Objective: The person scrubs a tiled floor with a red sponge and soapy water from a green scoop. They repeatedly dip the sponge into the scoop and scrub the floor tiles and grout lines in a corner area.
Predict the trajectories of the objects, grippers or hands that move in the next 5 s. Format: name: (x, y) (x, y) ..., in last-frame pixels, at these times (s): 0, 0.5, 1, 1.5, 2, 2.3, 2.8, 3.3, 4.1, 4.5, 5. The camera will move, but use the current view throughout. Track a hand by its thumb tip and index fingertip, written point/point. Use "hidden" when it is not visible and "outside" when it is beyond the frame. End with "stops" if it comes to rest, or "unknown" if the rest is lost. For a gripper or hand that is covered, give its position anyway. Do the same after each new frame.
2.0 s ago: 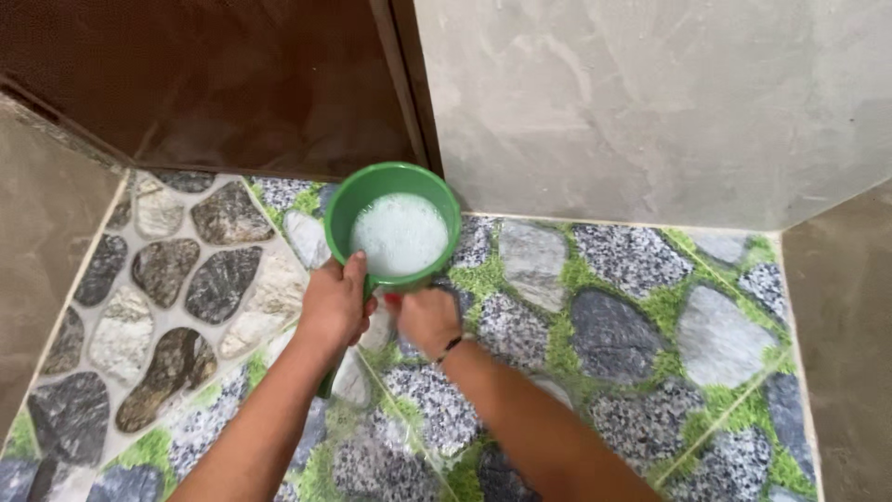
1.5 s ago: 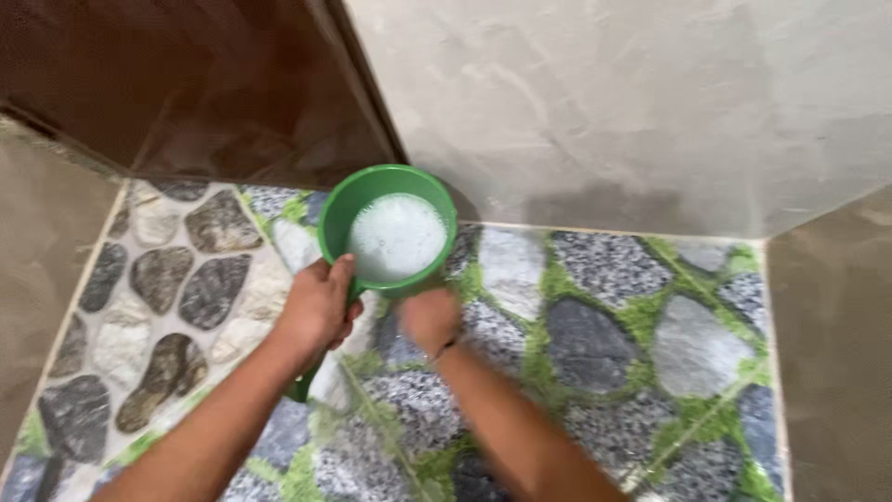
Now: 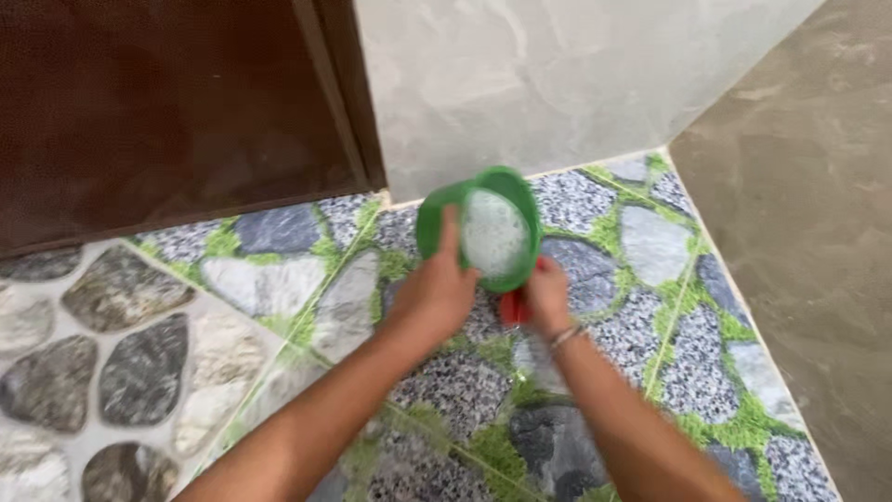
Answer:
green plastic scoop: (482, 230) (493, 252) (526, 250) (550, 244) (549, 243) (552, 242) (553, 241) (555, 242) (560, 240) stops
red scrubbing sponge: (514, 305) (636, 275) (650, 292) (679, 309) (729, 321) (687, 235) (685, 250) (701, 273) (596, 306) (692, 303) (724, 302)
left hand: (472, 277)/(443, 211) (470, 287)/(447, 245) (506, 281)/(484, 252) (531, 272)/(507, 243) (531, 269)/(514, 249) (533, 266)/(517, 251) (534, 265)/(515, 249) (536, 265)/(521, 246) (541, 265)/(518, 238) stops
right hand: (522, 258)/(504, 271) (614, 285)/(639, 282) (636, 301)/(657, 287) (667, 318)/(685, 302) (714, 322)/(744, 324) (674, 239)/(704, 237) (669, 252)/(694, 260) (687, 276)/(714, 274) (593, 316)/(606, 300) (679, 308)/(698, 310) (710, 302)/(740, 302)

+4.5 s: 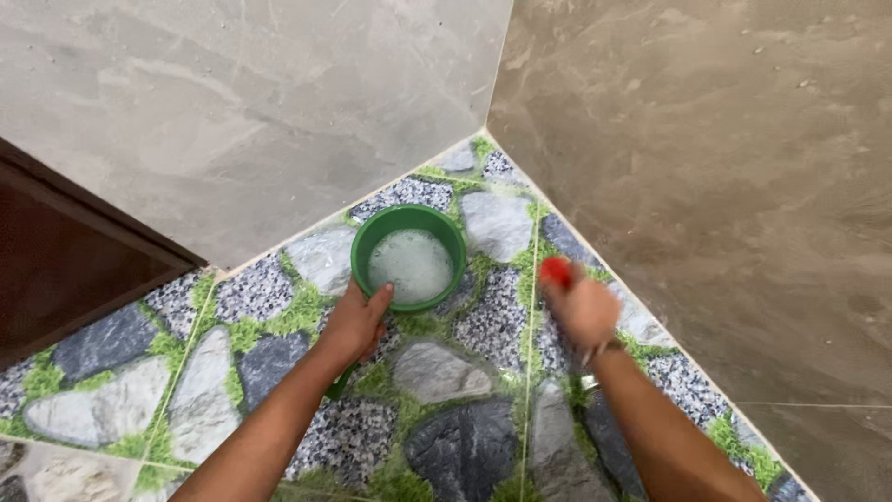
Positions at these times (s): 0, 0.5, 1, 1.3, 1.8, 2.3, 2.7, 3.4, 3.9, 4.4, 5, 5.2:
green plastic scoop: (408, 258) (411, 257) (434, 259) (481, 297) (565, 276) (456, 267) (421, 260) (409, 253) (404, 256) (411, 238) (424, 242) (403, 255)
red scrubbing sponge: (556, 272) (581, 261) (603, 281) (627, 317) (596, 284) (568, 254) (638, 322) (598, 282) (512, 299) (328, 393) (315, 404) (311, 408)
left hand: (391, 288)/(371, 267) (393, 287)/(373, 267) (419, 297)/(378, 260) (472, 332)/(424, 270) (558, 326)/(541, 245) (435, 314)/(413, 264) (406, 310)/(388, 261) (390, 296)/(372, 254) (375, 286)/(354, 245) (379, 261)/(350, 227) (392, 265)/(371, 234) (370, 277)/(354, 240)
right hand: (545, 281)/(566, 276) (568, 266)/(595, 257) (590, 284)/(616, 273) (612, 319)/(636, 312) (589, 295)/(596, 283) (558, 259)/(578, 248) (621, 322)/(650, 311) (580, 284)/(607, 279) (503, 311)/(517, 291) (334, 400)/(365, 403) (293, 419)/(303, 412) (312, 423)/(333, 421)

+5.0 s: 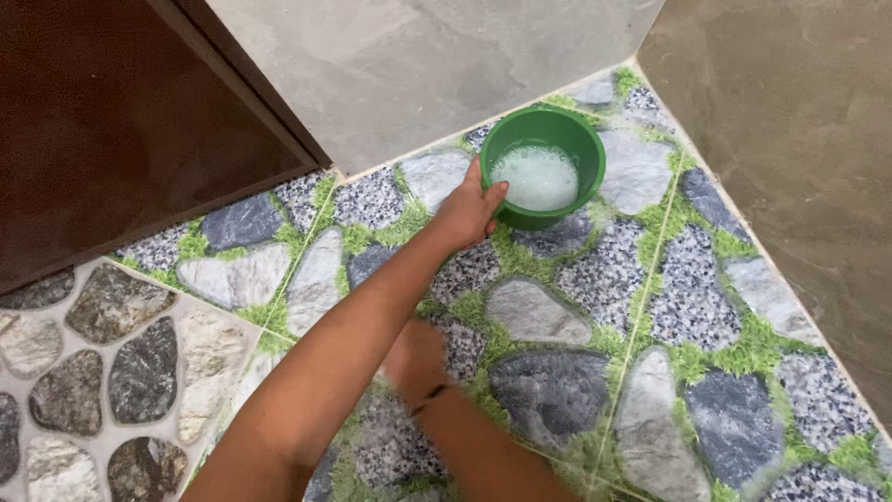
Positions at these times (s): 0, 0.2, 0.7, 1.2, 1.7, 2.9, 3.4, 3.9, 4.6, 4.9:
green plastic scoop: (542, 166) (518, 176) (495, 185) (481, 185) (483, 180) (488, 174) (533, 208) (546, 211) stops
red scrubbing sponge: (405, 311) (401, 313) (416, 302) (432, 290) (564, 252) (662, 226) (709, 238) (768, 279) (715, 206) (646, 263)
left hand: (504, 186)/(484, 150) (480, 194)/(467, 153) (454, 207)/(442, 170) (445, 209)/(436, 185) (451, 203)/(446, 188) (458, 199)/(452, 192) (494, 229)/(490, 211) (509, 230)/(502, 208) stops
right hand: (385, 319)/(393, 314) (400, 326)/(418, 329) (358, 373)/(380, 363) (423, 307)/(455, 310) (547, 263)/(563, 275) (641, 234)/(668, 229) (687, 245)/(723, 234) (746, 275)/(783, 287) (697, 206)/(735, 212) (638, 269)/(659, 256)

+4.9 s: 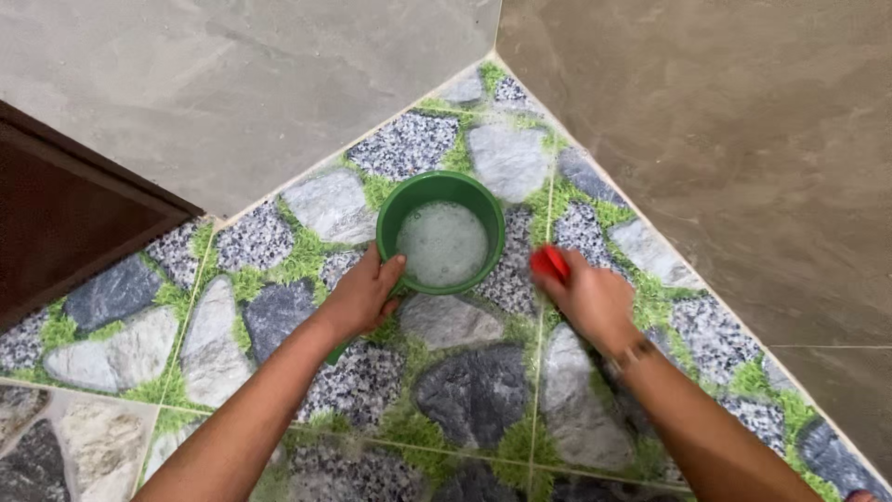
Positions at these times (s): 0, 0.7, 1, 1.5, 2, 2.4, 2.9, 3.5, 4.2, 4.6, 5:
red scrubbing sponge: (548, 264) (557, 271) (557, 182) (564, 180) (552, 189) (552, 238) (542, 278) (550, 260) (557, 253) (545, 228) (556, 228)
left hand: (402, 258)/(395, 240) (406, 256)/(398, 242) (408, 254)/(403, 236) (410, 250)/(406, 240) (410, 252)/(409, 244) (408, 254)/(407, 246) (406, 258)/(403, 247) (408, 256)/(408, 254) (408, 255)/(407, 245) (408, 253)/(408, 251) (405, 256)/(404, 254)
right hand: (541, 271)/(559, 255) (545, 283)/(568, 265) (540, 189)/(572, 181) (546, 188)/(578, 182) (537, 200)/(566, 191) (540, 254)/(559, 231) (530, 291)/(544, 262) (540, 278)/(561, 249) (544, 267)/(565, 250) (531, 242)/(557, 232) (540, 238)/(566, 223)

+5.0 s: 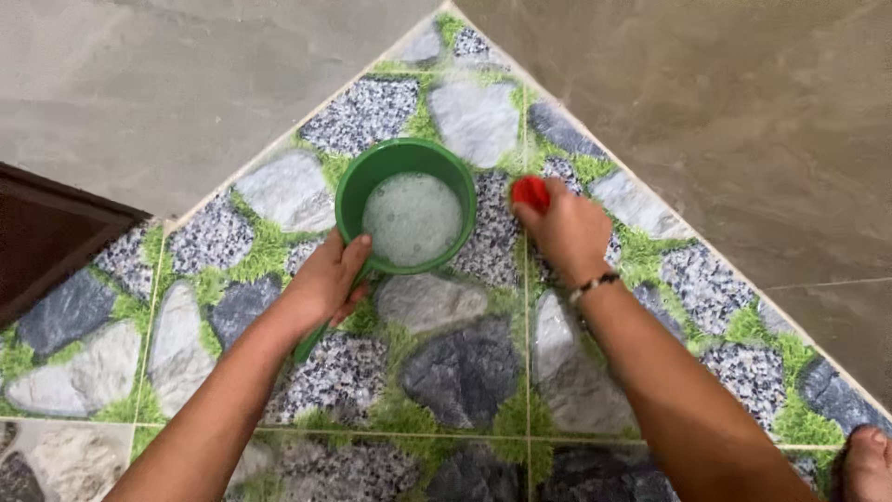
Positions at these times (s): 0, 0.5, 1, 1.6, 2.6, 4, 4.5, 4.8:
green plastic scoop: (406, 206) (405, 207) (407, 208) (404, 209) (401, 208) (436, 236) (387, 258) (330, 257)
red scrubbing sponge: (530, 194) (529, 208) (558, 223) (565, 236) (609, 232) (596, 256) (425, 319) (434, 281)
left hand: (368, 241)/(369, 238) (368, 239)/(365, 230) (370, 239)/(364, 226) (368, 237)/(370, 239) (366, 238)/(369, 238) (409, 291)/(398, 261) (366, 318)/(346, 273) (307, 323)/(312, 304)
right hand: (514, 206)/(540, 188) (516, 218)/(536, 200) (541, 238)/(557, 211) (544, 251)/(562, 223) (595, 243)/(621, 226) (583, 270)/(607, 248) (419, 324)/(435, 301) (429, 289)/(445, 271)

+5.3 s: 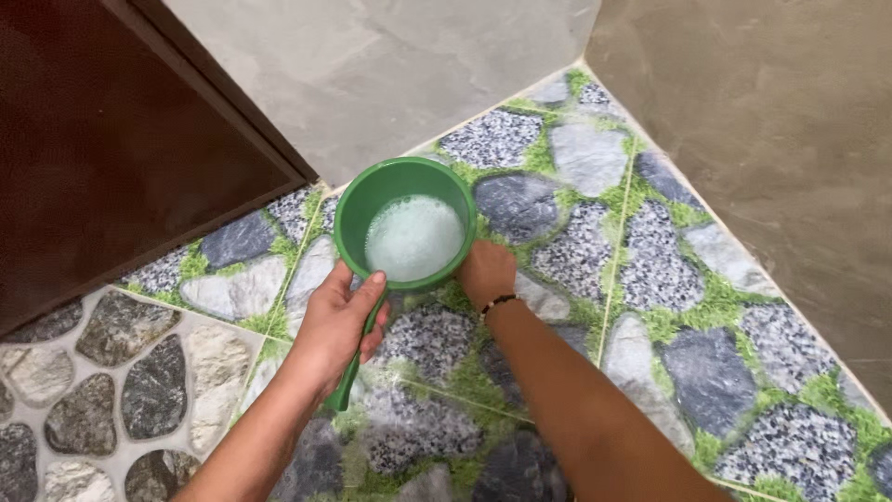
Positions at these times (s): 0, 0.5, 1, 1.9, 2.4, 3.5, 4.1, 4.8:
green plastic scoop: (404, 224) (398, 239) (465, 261) (525, 294) (551, 292) (648, 279) (704, 293) (764, 294)
red scrubbing sponge: (468, 306) (418, 332) (483, 382) (636, 261) (646, 282) (649, 364) (705, 372) hidden
left hand: (380, 277)/(383, 268) (376, 290)/(378, 270) (435, 310)/(429, 273) (487, 335)/(477, 285) (514, 335)/(506, 287) (616, 328)/(582, 250) (676, 350)/(662, 249) (735, 342)/(699, 282)
right hand: (454, 267)/(471, 272) (414, 348)/(440, 350) (479, 403)/(488, 376) (624, 271)/(649, 256) (634, 290)/(654, 276) (636, 371)/(662, 357) (690, 326)/(678, 334) (764, 309)/(801, 272)

